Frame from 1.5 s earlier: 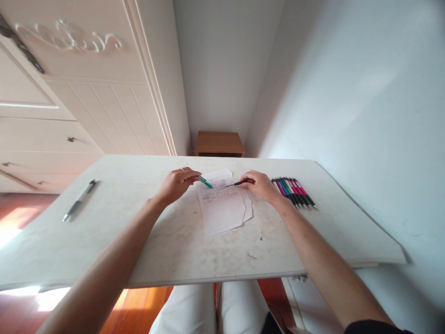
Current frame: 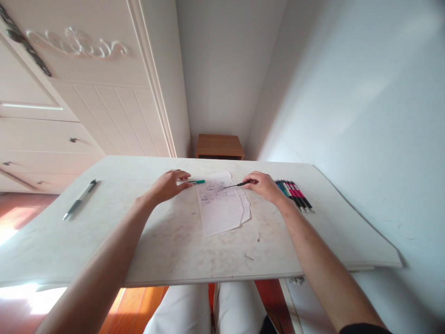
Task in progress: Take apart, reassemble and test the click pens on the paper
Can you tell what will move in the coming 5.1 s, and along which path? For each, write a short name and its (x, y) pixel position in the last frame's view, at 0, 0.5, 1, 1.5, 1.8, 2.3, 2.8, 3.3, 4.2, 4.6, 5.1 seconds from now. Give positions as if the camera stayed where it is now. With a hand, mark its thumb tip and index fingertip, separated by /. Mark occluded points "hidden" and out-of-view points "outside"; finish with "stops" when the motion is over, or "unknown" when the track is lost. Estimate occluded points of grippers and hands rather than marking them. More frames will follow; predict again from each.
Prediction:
green pen barrel: (196, 182) (186, 184) stops
black pen grip section: (244, 183) (241, 184) (237, 188) (239, 186) (237, 188) (235, 190) (239, 188) (240, 188) (230, 184) (220, 188) (221, 187)
thin ink refill: (230, 186) (227, 190) (222, 191) (221, 192) (222, 192) (221, 192) (219, 191) (221, 196) stops
left hand: (191, 183)/(191, 178) (216, 197)/(218, 192) (213, 194)/(216, 195) (211, 193)/(212, 195) (211, 192)/(213, 194) (212, 194)/(214, 195) (209, 192)/(210, 194) (211, 195)/(211, 193) (213, 191)/(214, 179) (215, 193)/(218, 186) (215, 189)/(216, 187)
right hand: (245, 186)/(242, 184) (242, 187)/(240, 185) (237, 190)/(235, 187) (241, 188)/(238, 185) (235, 188)/(233, 184) (231, 193)/(227, 194) (237, 189)/(235, 191) (236, 191)/(233, 192) (238, 184)/(236, 186) (227, 188)/(226, 187) (228, 181)/(231, 195)

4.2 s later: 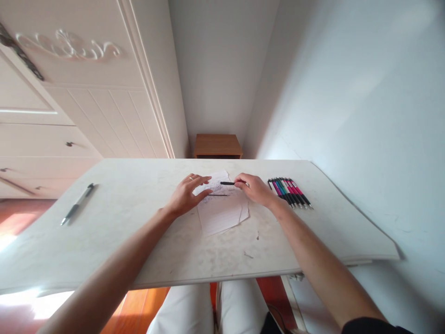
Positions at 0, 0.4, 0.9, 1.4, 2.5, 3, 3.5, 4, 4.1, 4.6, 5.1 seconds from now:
black pen grip section: (228, 184) (218, 187) (219, 186) (218, 188) (218, 183) stops
left hand: (211, 190)/(212, 179) (213, 192)/(216, 186) (213, 189)/(214, 186) (210, 188)/(209, 196) (212, 185)/(211, 185) stops
right hand: (236, 183)/(234, 186) (225, 187)/(224, 186) (225, 180)/(229, 194) (225, 184)/(230, 196) (224, 189)/(225, 180) (230, 179)/(230, 191) (225, 189)/(229, 183) (232, 177)/(228, 191) (231, 178)/(229, 193) (225, 187)/(229, 186) (234, 184)/(234, 184)

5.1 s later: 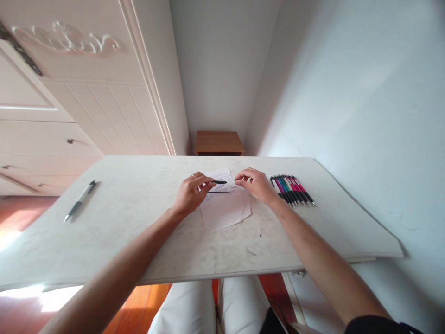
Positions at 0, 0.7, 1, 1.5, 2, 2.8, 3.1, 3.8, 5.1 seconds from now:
green pen barrel: (199, 181) (199, 181) (199, 181) (199, 181) (195, 180) (178, 162) (181, 162) (190, 166) (199, 174)
black pen grip section: (218, 182) (216, 189) stops
left hand: (214, 184)/(215, 183) (210, 187)/(210, 187) (182, 174)/(190, 176) (177, 176)/(177, 183) (191, 180)/(193, 177) (185, 168)/(187, 170) (187, 168)/(188, 171) (192, 172)/(191, 174) (200, 179)/(198, 179)
right hand: (236, 182)/(236, 182) (239, 180)/(236, 181) (256, 165)/(259, 179) (253, 173)/(257, 184) (238, 175)/(238, 177) (211, 180)/(207, 181) (214, 185)/(210, 188) (212, 187)/(209, 189) (213, 175)/(212, 175)

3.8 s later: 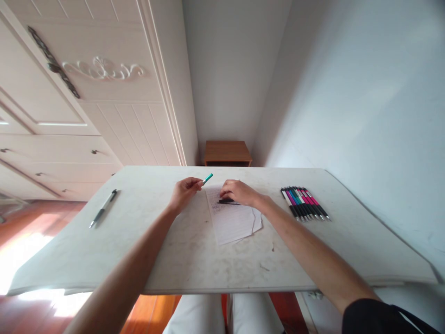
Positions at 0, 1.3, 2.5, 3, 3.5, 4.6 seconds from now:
green pen barrel: (207, 179) (215, 187) (212, 188) (210, 186) (210, 183) (218, 190)
thin ink refill: (230, 204) (230, 204) (230, 204) (228, 204) (234, 187) (232, 191)
left hand: (205, 182)/(203, 184) (212, 190)/(210, 189) (210, 189)/(209, 189) (206, 188)/(206, 188) (205, 185)/(205, 186) (212, 190)/(212, 192)
right hand: (223, 197)/(220, 199) (225, 186)/(223, 186) (239, 198)/(238, 199) (240, 203)/(239, 207) (246, 194)/(245, 195) (243, 191)/(243, 194)

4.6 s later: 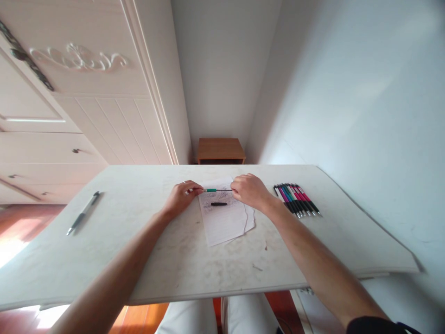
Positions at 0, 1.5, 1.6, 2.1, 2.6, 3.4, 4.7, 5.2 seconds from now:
right hand: (235, 190)/(236, 192) (231, 190)/(231, 195) (231, 190)/(232, 195) (230, 187)/(229, 190) (236, 185)/(239, 188) (236, 186)/(237, 188) (236, 185)/(230, 183) (236, 186)/(230, 184)

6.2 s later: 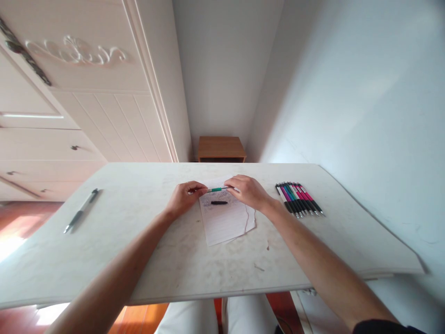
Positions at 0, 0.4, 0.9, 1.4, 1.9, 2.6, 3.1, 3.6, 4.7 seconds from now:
green pen barrel: (212, 190) (212, 188) (207, 184) stops
black pen grip section: (219, 202) (219, 202) (219, 202) (219, 202) (220, 199) (236, 176) (234, 179) (224, 182) (224, 182)
thin ink refill: (225, 188) (224, 186) (223, 181) (222, 181) (222, 181) (221, 180) (221, 182) hidden hidden
left hand: (207, 189)/(207, 191) (207, 188)/(207, 189) (201, 185)/(201, 186) (200, 184)/(200, 185) (201, 184)/(200, 186) (200, 183)/(200, 185) (200, 184)/(200, 186) (202, 185)/(203, 186) (202, 182)/(201, 182)
right hand: (229, 188)/(223, 189) (228, 188)/(223, 187) (236, 179)/(239, 181) (229, 203)/(228, 197) (228, 198)/(226, 200) (243, 176)/(243, 176) (240, 177)/(241, 177) (229, 183)/(230, 183) (229, 181)/(229, 184)

